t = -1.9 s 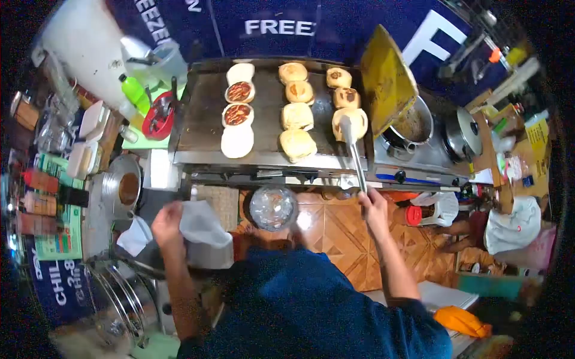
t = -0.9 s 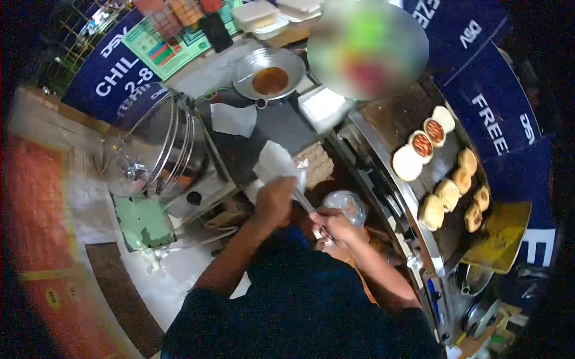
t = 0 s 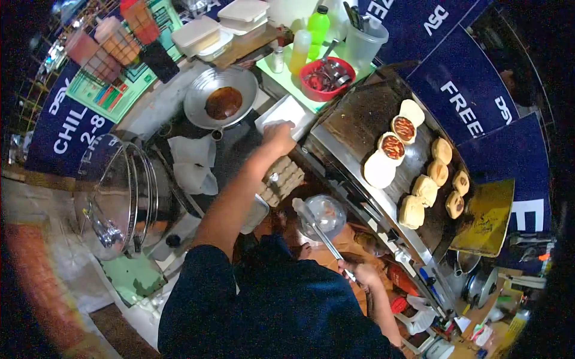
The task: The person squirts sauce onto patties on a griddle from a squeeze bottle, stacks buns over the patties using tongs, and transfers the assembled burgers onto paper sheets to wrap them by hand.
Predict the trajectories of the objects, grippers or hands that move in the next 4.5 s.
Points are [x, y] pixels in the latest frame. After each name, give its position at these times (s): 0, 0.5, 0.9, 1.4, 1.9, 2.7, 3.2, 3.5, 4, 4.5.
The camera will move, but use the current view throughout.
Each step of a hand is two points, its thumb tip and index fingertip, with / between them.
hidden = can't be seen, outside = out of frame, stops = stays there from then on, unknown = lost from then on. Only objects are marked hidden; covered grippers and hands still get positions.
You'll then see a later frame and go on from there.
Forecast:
metal tongs: [322, 236] [337, 221] [328, 98] [303, 82] [293, 79] [272, 77] [259, 78] [249, 90] [284, 82] [368, 175]
white wrapper: hidden [290, 121] [287, 118] [278, 120] [269, 118] [229, 129] [238, 149] [169, 159] [239, 168] [314, 215]
left hand: [293, 139]/[293, 129] [287, 129]/[285, 128] [282, 121]/[282, 125] [260, 112]/[262, 119] [263, 123]/[261, 120] [208, 138]/[210, 143] [210, 150]/[206, 146] [143, 163]/[144, 164] [252, 170]/[233, 173] [290, 212]/[287, 208]
right hand: [339, 265]/[340, 272] [346, 254]/[343, 253] [292, 149]/[305, 142] [287, 127]/[294, 121] [282, 120]/[292, 118] [283, 116]/[289, 108] [288, 112]/[293, 100] [290, 104]/[295, 94] [273, 140]/[282, 128] [349, 231]/[361, 216]

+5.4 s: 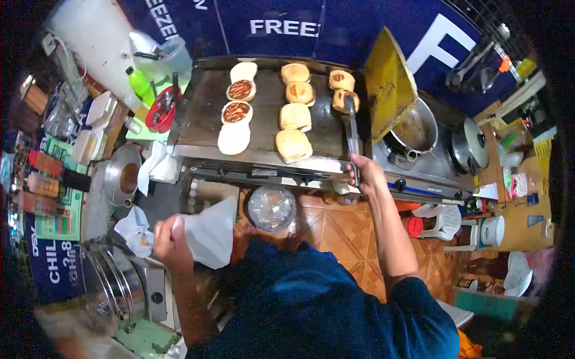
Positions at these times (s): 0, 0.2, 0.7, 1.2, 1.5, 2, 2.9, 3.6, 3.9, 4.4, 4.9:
metal tongs: [353, 140] [355, 147] [286, 212] [240, 228] [167, 226] [224, 221] [170, 150] [228, 171] [316, 158] [345, 111] [342, 117]
burger with browned top: [345, 101] [346, 105] [245, 173] hidden hidden hidden hidden hidden hidden hidden hidden
white wrapper: [209, 232] [221, 212] [236, 203] [194, 211] [151, 213] [145, 210] stops
white wrapper: [151, 165] [151, 165] [151, 165] [151, 165] [151, 165] [154, 161] [191, 208] [203, 202] [138, 195] [157, 191] [198, 208]
left hand: [175, 221]/[172, 218] [194, 225]/[192, 224] [210, 192]/[211, 193] [203, 235]/[203, 230] [152, 225]/[152, 222] [143, 156]/[143, 164] [174, 206]/[173, 209] [170, 214]/[170, 209] [168, 227]/[166, 221] [157, 212]/[157, 207] [177, 194]/[177, 195]
right hand: [354, 156]/[351, 158] [356, 169]/[353, 171] [316, 235]/[317, 218] [252, 234]/[253, 230] [174, 230]/[179, 232] [253, 233]/[255, 229] [178, 217]/[181, 197] [227, 224]/[234, 210] [318, 197]/[312, 196] [345, 122]/[343, 128] [342, 144]/[340, 151]

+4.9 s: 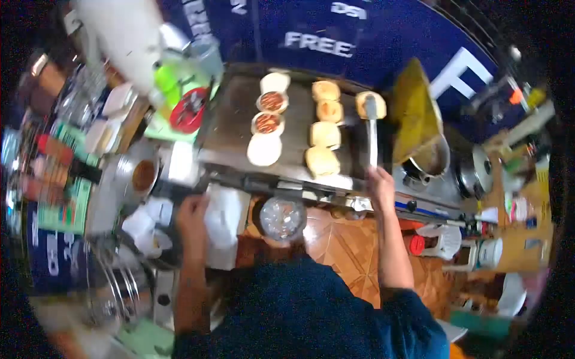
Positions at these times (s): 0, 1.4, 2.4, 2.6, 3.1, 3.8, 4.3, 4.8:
metal tongs: [373, 142] [181, 240] [249, 217] [218, 189] [153, 138] [146, 143] [169, 144] [223, 121]
white wrapper: [222, 215] [161, 230] stops
white wrapper: hidden hidden [170, 169] [170, 174] [165, 178] [145, 240] [176, 218] [209, 208]
left hand: [207, 201]/[205, 202] [154, 238]/[153, 236] [164, 170]/[164, 176] [163, 170]/[164, 177] [160, 175]/[163, 180] [137, 229]/[142, 235] [165, 207]/[170, 211] [203, 199]/[206, 194]
right hand: [371, 167]/[368, 172] [195, 243]/[201, 245] [278, 241]/[275, 238] [240, 229]/[245, 226] [165, 178]/[168, 168] [167, 173]/[168, 164] [173, 211]/[179, 194] [208, 194]/[217, 180]

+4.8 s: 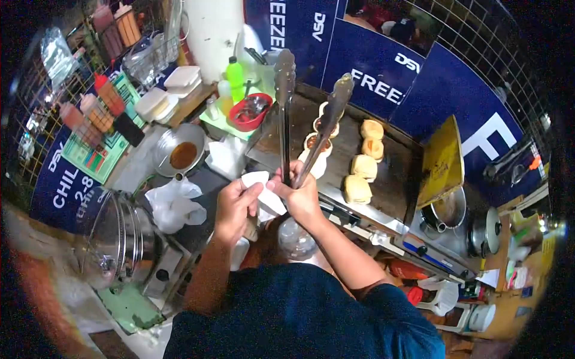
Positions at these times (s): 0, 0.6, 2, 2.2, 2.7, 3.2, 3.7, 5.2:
metal tongs: [301, 126] [317, 131] [343, 159] [363, 154] [331, 204] [346, 210] [330, 193] [396, 203]
open bun with sauced patty: [314, 155] [314, 155] [314, 155] [314, 155] [314, 155] [314, 155] [314, 155] [387, 166]
white wrapper: [264, 194] [285, 200] [288, 203] [290, 210] [243, 219] [239, 223] [241, 218] [251, 214]
left hand: [262, 184]/[264, 182] [283, 177]/[285, 179] [286, 191]/[290, 185] [260, 202]/[257, 200] [218, 200]/[216, 196] [219, 209]/[218, 205] [223, 202]/[223, 199] [235, 196]/[234, 193]
right hand: [269, 181]/[280, 173] [284, 195]/[294, 180] [293, 197]/[305, 186] [307, 200]/[319, 189] [324, 237]/[327, 225] [351, 231]/[347, 235] [331, 210]/[328, 212] [395, 221]/[392, 221]

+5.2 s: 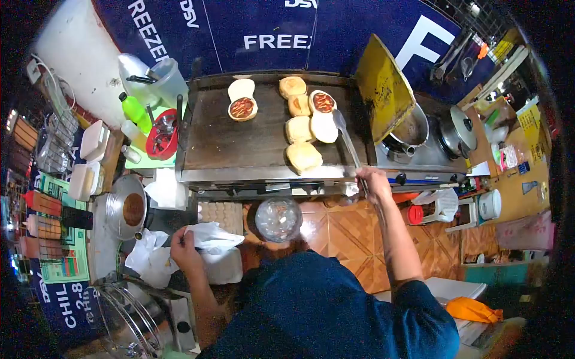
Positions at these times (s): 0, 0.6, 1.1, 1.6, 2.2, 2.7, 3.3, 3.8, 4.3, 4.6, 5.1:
metal tongs: [350, 151] [353, 123] [287, 135] [272, 114] [278, 128] [322, 150] [319, 157] [311, 148] [320, 154] [343, 168] [360, 173]
open bun with sauced patty: [323, 117] [329, 100] stops
open bun with sauced patty: [242, 101] [242, 101] [242, 101] [239, 102] [247, 107] [292, 110] [290, 110] [287, 111] [295, 117] [314, 126] [342, 136]
white wrapper: [213, 240] [214, 239] [204, 244] [195, 249] [199, 245] [206, 238] [206, 235] [203, 236] [205, 235] [207, 233] [217, 232]
left hand: [188, 232]/[186, 228] [189, 233]/[188, 230] [180, 237]/[179, 234] [173, 244]/[174, 241] [177, 239]/[177, 236] [182, 228]/[181, 225] [184, 225]/[183, 221] [182, 226]/[181, 223] [181, 225]/[181, 221] [184, 220]/[183, 217] [194, 218]/[193, 215]
right hand: [358, 169]/[355, 171] [357, 144]/[358, 149] [303, 154]/[303, 159] [284, 123]/[289, 129] [293, 150]/[294, 150] [328, 178]/[324, 181] [329, 183]/[326, 187] [323, 169]/[323, 177] [330, 179]/[328, 184] [350, 196]/[348, 199] [371, 199]/[369, 201]

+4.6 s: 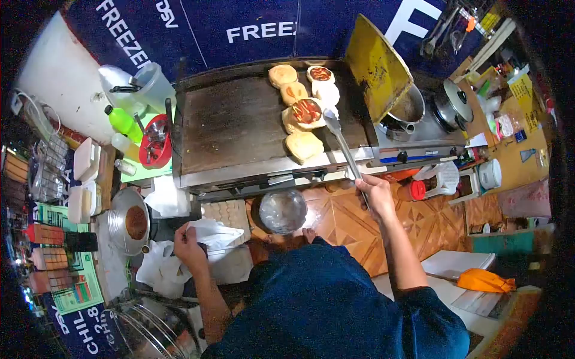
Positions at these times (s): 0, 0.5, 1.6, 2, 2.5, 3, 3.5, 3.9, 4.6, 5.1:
metal tongs: [346, 153] [364, 156] [317, 176] [311, 177] [282, 169] [269, 225] [254, 264] [212, 281] [266, 236] [230, 197]
pale burger: [305, 146] [305, 146] [271, 144] [265, 143] [250, 135] [227, 221] hidden hidden hidden hidden
open bun with sauced patty: [312, 113] [340, 120] [336, 114] stops
white wrapper: [216, 237] [227, 235] [226, 234] [193, 214] [221, 241] [203, 241] [197, 285] [175, 291] [177, 288] [179, 285]
white wrapper: hidden hidden hidden hidden hidden hidden hidden hidden [161, 200] [163, 217]
left hand: [190, 228]/[188, 225] [200, 224]/[198, 221] [202, 228]/[201, 225] [211, 241]/[210, 236] [200, 235]/[200, 233] [190, 229]/[192, 226] [227, 274]/[222, 268] [195, 296]/[189, 294] [148, 201]/[145, 199] [156, 226]/[156, 233]
right hand: [357, 181]/[355, 184] [378, 181]/[375, 184] [337, 205]/[340, 199] [335, 195]/[338, 202] [305, 189]/[304, 192] [307, 225]/[294, 216] [260, 263]/[265, 262] [225, 275]/[233, 277] [299, 239]/[296, 233] [262, 232]/[264, 223]

